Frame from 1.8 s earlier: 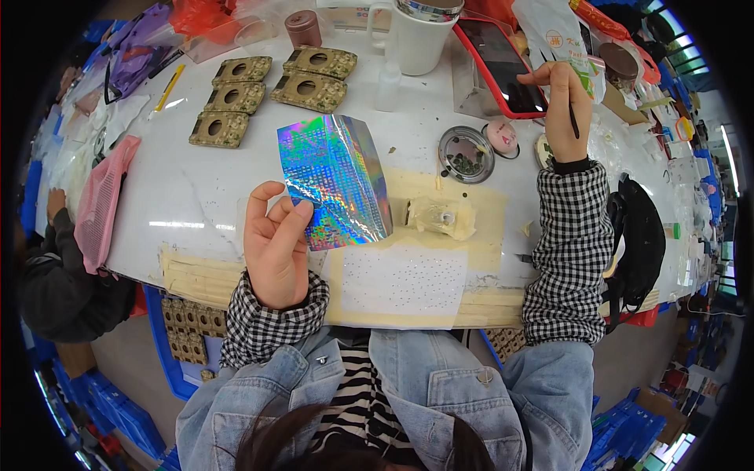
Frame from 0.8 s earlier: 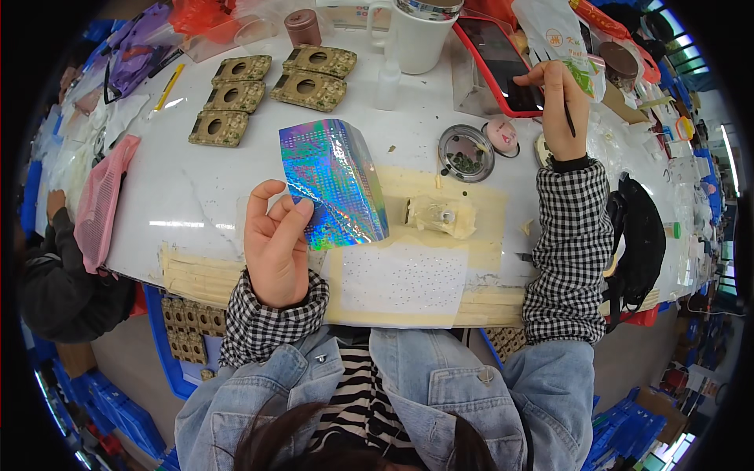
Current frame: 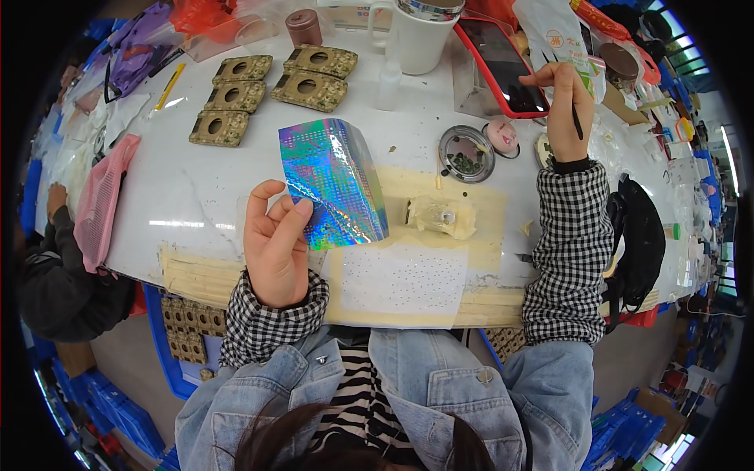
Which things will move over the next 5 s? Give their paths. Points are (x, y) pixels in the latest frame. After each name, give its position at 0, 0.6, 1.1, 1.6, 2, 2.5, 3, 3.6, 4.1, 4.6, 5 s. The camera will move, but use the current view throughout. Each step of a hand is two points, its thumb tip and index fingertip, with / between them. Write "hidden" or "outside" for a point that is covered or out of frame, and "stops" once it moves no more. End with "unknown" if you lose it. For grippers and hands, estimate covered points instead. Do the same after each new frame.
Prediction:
black tweezers: (576, 117) (561, 115) (573, 112) (571, 109) (572, 111) (575, 111) (566, 115) (569, 115) (581, 115) (579, 110) (572, 110)
right hand: (563, 66)/(538, 74) (546, 68)/(527, 72) (563, 67)/(542, 70) (564, 69)/(546, 71) (560, 69)/(541, 72) (563, 67)/(543, 71) (553, 66)/(534, 74) (555, 67)/(536, 79) (571, 68)/(548, 73) (570, 66)/(551, 71) (562, 67)/(542, 71)

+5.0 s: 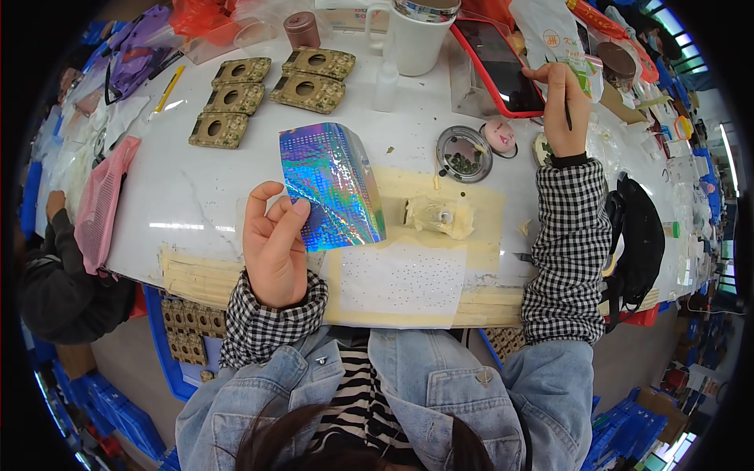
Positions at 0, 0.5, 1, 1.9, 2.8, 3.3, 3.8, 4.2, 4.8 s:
right hand: (556, 68)/(537, 73) (561, 66)/(538, 72) (544, 67)/(525, 76) (562, 66)/(538, 76) (547, 67)/(525, 73) (536, 68)/(521, 74) (544, 66)/(527, 78) stops

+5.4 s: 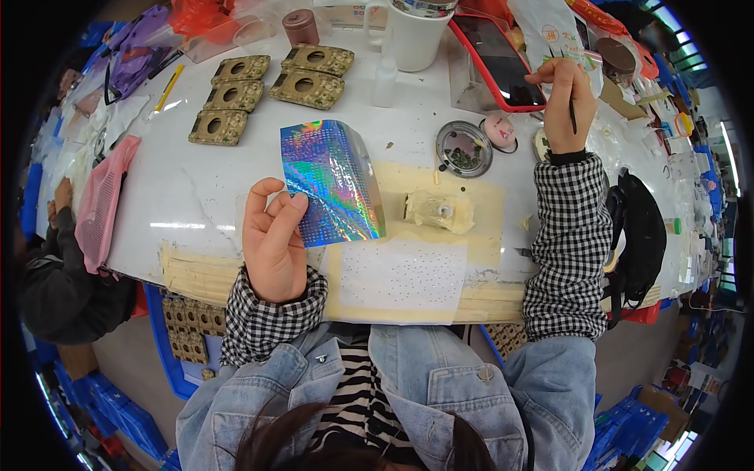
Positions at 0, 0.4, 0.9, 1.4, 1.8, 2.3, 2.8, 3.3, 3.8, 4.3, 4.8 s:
black tweezers: (571, 112) (558, 103) (553, 103) (569, 110) (560, 114) (565, 114) (572, 114) (571, 113) (562, 113) (562, 111) (568, 114)
right hand: (564, 64)/(544, 71) (540, 62)/(526, 61) (532, 65)/(519, 62) (560, 63)/(536, 62) (547, 65)/(524, 72) (551, 64)/(527, 73) (563, 63)/(538, 70) (561, 63)/(536, 69) (548, 62)/(525, 69) (548, 61)/(528, 71) (551, 62)/(532, 72)

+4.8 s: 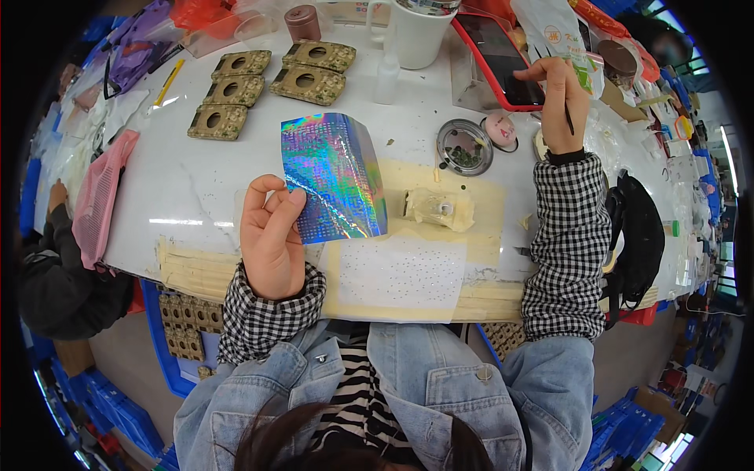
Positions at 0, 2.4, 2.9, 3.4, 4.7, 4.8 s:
black tweezers: (568, 115) (566, 117) (565, 114) (567, 114) (558, 93) (569, 94)
right hand: (553, 64)/(533, 73) (550, 67)/(524, 71) (553, 64)/(533, 71) (552, 64)/(534, 73) (543, 54)/(527, 52) (557, 53)/(539, 50)

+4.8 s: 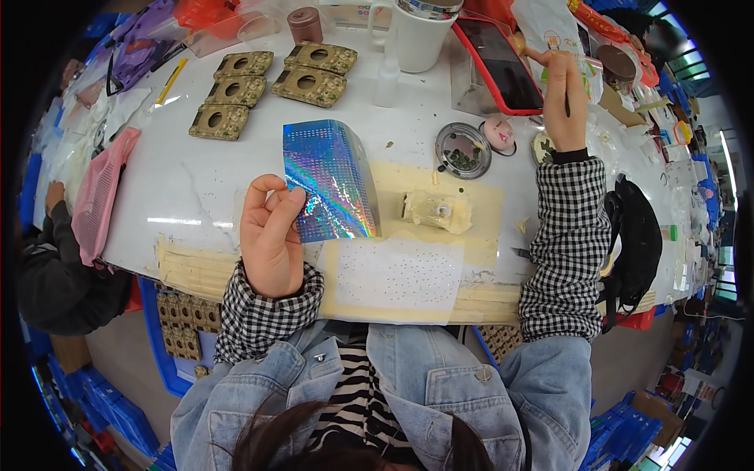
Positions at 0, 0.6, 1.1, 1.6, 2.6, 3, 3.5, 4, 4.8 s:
blue holographic sticker sheet: (331, 181) (329, 197) (336, 240) (342, 233) (342, 237) (344, 237) (345, 237) stops
black tweezers: (567, 100) (697, 218) (386, 329) (387, 319) (397, 321) (390, 327) (383, 328) (375, 327) (391, 315)
left hand: (296, 193)/(283, 177) (301, 221)/(281, 195) (316, 267)/(296, 231) (322, 262)/(309, 230) (324, 261)/(313, 235) stops
right hand: (555, 59)/(538, 56) (714, 331)/(671, 150) (353, 336)/(366, 283) (360, 298)/(350, 277) (363, 295)/(356, 277) (362, 294)/(354, 278) (356, 299)/(351, 283) (349, 303)/(345, 288) (360, 310)/(354, 289)

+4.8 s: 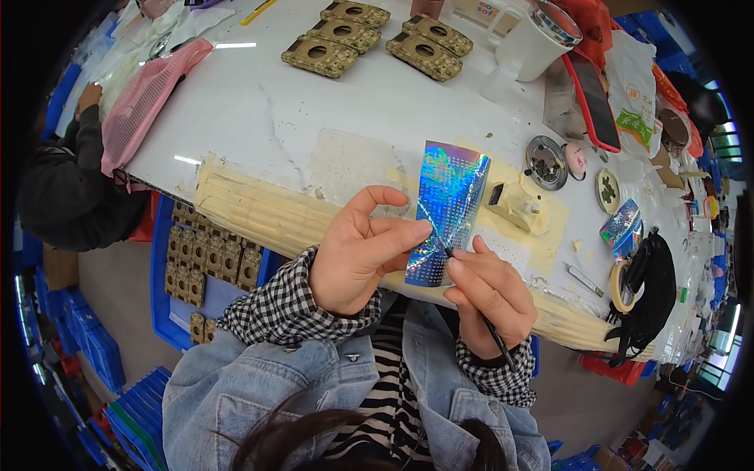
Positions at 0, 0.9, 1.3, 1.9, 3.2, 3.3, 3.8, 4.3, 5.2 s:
blue holographic sticker sheet: (449, 212) (403, 180) (404, 180) (407, 183) (443, 198) stops
black tweezers: (478, 301) (475, 318) (472, 319) (473, 323) (478, 305) (477, 306) (469, 310) (461, 314) (454, 308)
left hand: (412, 228)/(405, 200) (349, 173)/(342, 150) (352, 174)/(345, 151) (356, 175)/(350, 154) unknown
right hand: (440, 291)/(449, 264) (457, 297)/(464, 274) (461, 302)/(467, 286) (462, 309)/(467, 293) (446, 273)/(462, 251) (445, 272)/(462, 253) unknown

